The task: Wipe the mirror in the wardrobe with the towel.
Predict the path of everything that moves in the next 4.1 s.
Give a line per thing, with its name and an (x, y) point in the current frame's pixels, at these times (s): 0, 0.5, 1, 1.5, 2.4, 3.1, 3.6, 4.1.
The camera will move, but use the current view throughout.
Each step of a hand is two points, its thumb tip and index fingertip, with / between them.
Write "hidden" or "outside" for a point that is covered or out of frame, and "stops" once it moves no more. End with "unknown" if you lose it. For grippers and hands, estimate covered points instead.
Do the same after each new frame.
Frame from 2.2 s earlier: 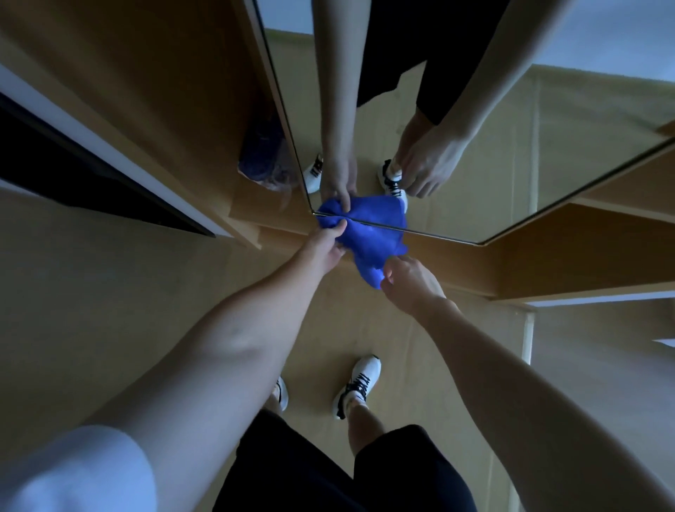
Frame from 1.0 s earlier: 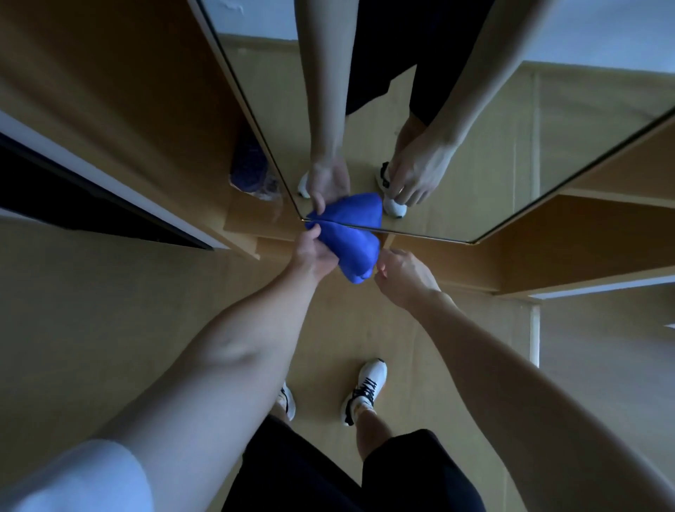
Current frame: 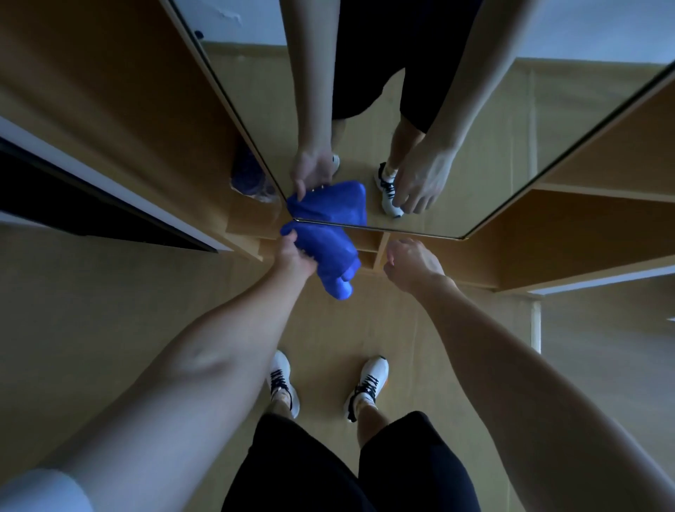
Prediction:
blue towel: (328, 253) (372, 258) (385, 255) (330, 246) (376, 255) (414, 265) (445, 260) (422, 258)
left hand: (298, 230)/(307, 226) (333, 229)/(343, 228) (356, 228)/(364, 229) (309, 224)/(318, 222) (343, 226)/(352, 223) (375, 240)/(386, 235) (415, 244)/(416, 240) (399, 237)/(402, 238)
right hand: (388, 262)/(391, 255) (408, 269)/(408, 258) (408, 277)/(410, 269) (397, 278)/(399, 269) (404, 283)/(406, 273) (462, 289)/(458, 278) (480, 286)/(478, 275) (473, 289)/(469, 279)

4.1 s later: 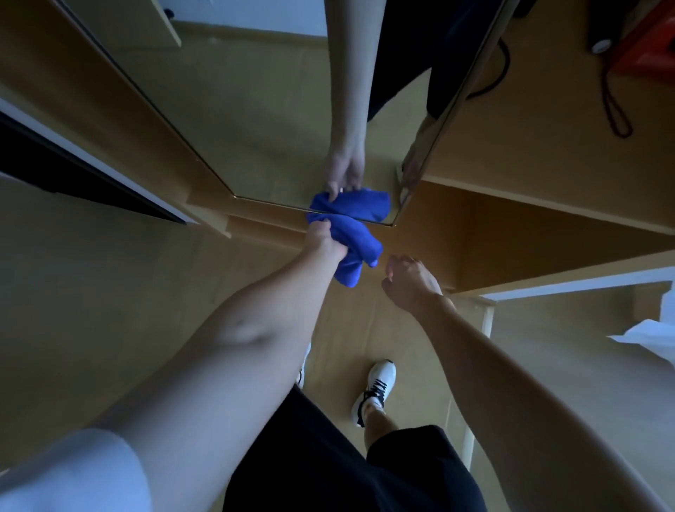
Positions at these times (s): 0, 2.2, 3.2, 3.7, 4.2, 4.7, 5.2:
blue towel: (354, 245) (381, 244) (370, 247) (396, 246) (431, 251) (437, 259) (406, 222)
left hand: (331, 221)/(339, 224) (357, 231)/(363, 232) (334, 219)/(348, 214) (366, 232)/(375, 230) (422, 255)/(436, 247) (386, 235)/(407, 236) (348, 240)/(355, 246)
right hand: (390, 278)/(390, 268) (403, 270)/(404, 262) (419, 252)/(416, 238) (424, 267)/(425, 256) (477, 231)/(458, 258) (464, 232)/(459, 233) (412, 223)/(409, 224)

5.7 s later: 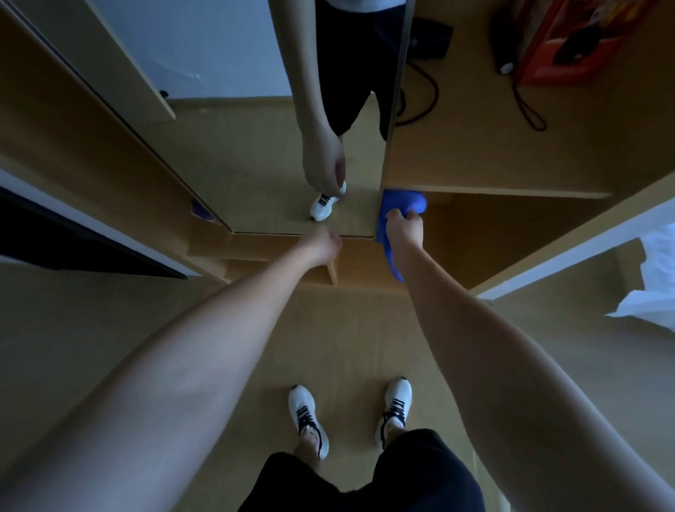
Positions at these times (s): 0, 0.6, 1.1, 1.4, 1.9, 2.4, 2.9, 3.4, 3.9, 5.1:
blue towel: (394, 216) (387, 228) (376, 231) (392, 217) (376, 214) (372, 213) (385, 185) (389, 174) (384, 200) (387, 183)
left hand: (333, 242)/(334, 248) (336, 234)/(337, 243) (334, 237)/(336, 242) (330, 224)/(331, 232) (328, 219)/(325, 234) (316, 223)/(314, 231) (323, 187)/(322, 203) (325, 191)/(319, 195) (328, 205)/(331, 215) (333, 150)/(336, 160)
right hand: (395, 214)/(391, 220) (403, 204)/(398, 211) (387, 215)/(390, 215) (398, 188)/(396, 199) (394, 192)/(405, 184) (379, 197)/(388, 195) (400, 153)/(395, 163) (403, 131)/(408, 145) (387, 193)/(391, 198) (406, 126)/(414, 136)

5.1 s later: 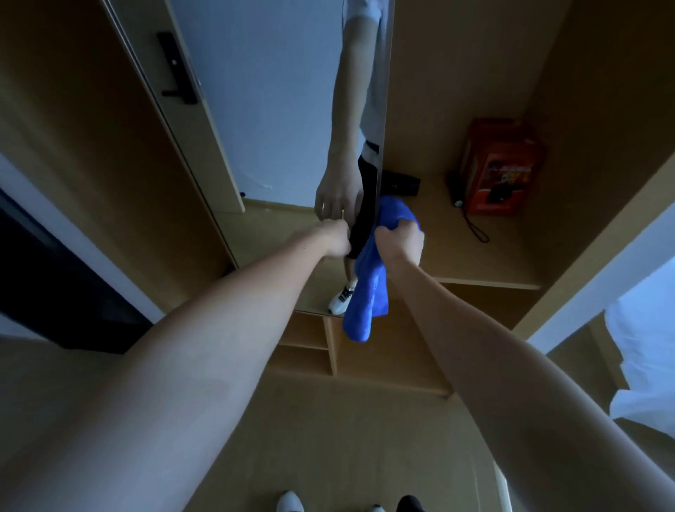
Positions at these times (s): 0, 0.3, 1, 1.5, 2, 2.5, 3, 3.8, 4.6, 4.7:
blue towel: (373, 264) (372, 278) (378, 248) (384, 192) (386, 235) (393, 207) (406, 83) (399, 122) (395, 226) (388, 248)
left hand: (340, 244)/(342, 250) (335, 244)/(336, 255) (336, 214)/(342, 224) (334, 177)/(339, 182) (325, 179)/(327, 186) (319, 119)/(323, 132) (319, 62)/(335, 72) (316, 96)/(330, 106) (331, 205)/(330, 213) (334, 219)/(332, 228)
right hand: (384, 232)/(388, 237) (378, 256)/(382, 262) (382, 224)/(388, 234) (395, 146)/(406, 154) (386, 191)/(389, 201) (390, 163)/(396, 171) (415, 0)/(416, 12) (405, 67)/(406, 84) (388, 218)/(388, 229) (384, 243)/(385, 251)

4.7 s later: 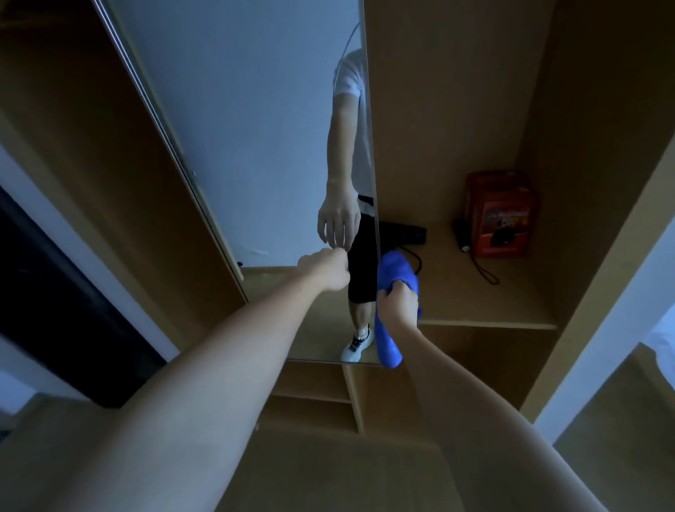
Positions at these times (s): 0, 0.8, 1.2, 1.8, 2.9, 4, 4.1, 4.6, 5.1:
blue towel: (391, 296) (395, 292) (386, 222) (382, 196) (385, 175) outside outside outside (386, 106)
left hand: (339, 271)/(339, 279) (334, 302)/(333, 306) (335, 242)/(333, 247) (323, 197)/(324, 204) (316, 112)/(308, 130) (289, 35)/(296, 46) (291, 39)/(295, 53) (284, 9)/(295, 28) (278, 16)/(297, 40)
right hand: (387, 291)/(388, 298) (386, 300)/(384, 307) (380, 197)/(382, 209) (375, 169)/(378, 181) (374, 167)/(370, 183) outside outside outside (369, 72)/(369, 95)

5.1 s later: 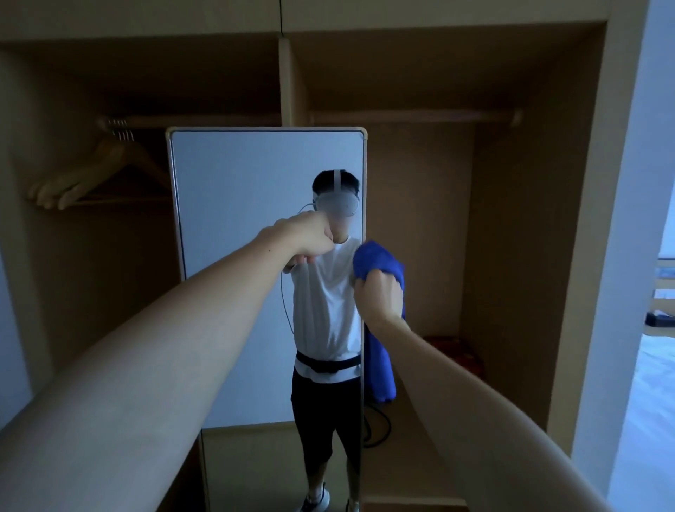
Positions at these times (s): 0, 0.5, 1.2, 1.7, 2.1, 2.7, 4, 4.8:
blue towel: (378, 301) (377, 350) (373, 380) (384, 182) (379, 247) (381, 213) (356, 134) (349, 132)
left hand: (317, 248)/(328, 263) (325, 260)/(330, 268) (324, 271)/(326, 278) (322, 234)/(326, 231) (310, 203)/(309, 212) (315, 181)/(311, 186) (258, 139)/(257, 144) (256, 128)/(258, 130)
right hand: (366, 278)/(366, 292) (363, 339)/(363, 347) (366, 370)/(363, 373) (363, 179)/(365, 170) (360, 240)/(361, 240) (364, 210)/(365, 203) (343, 133)/(336, 127) (309, 136)/(307, 127)

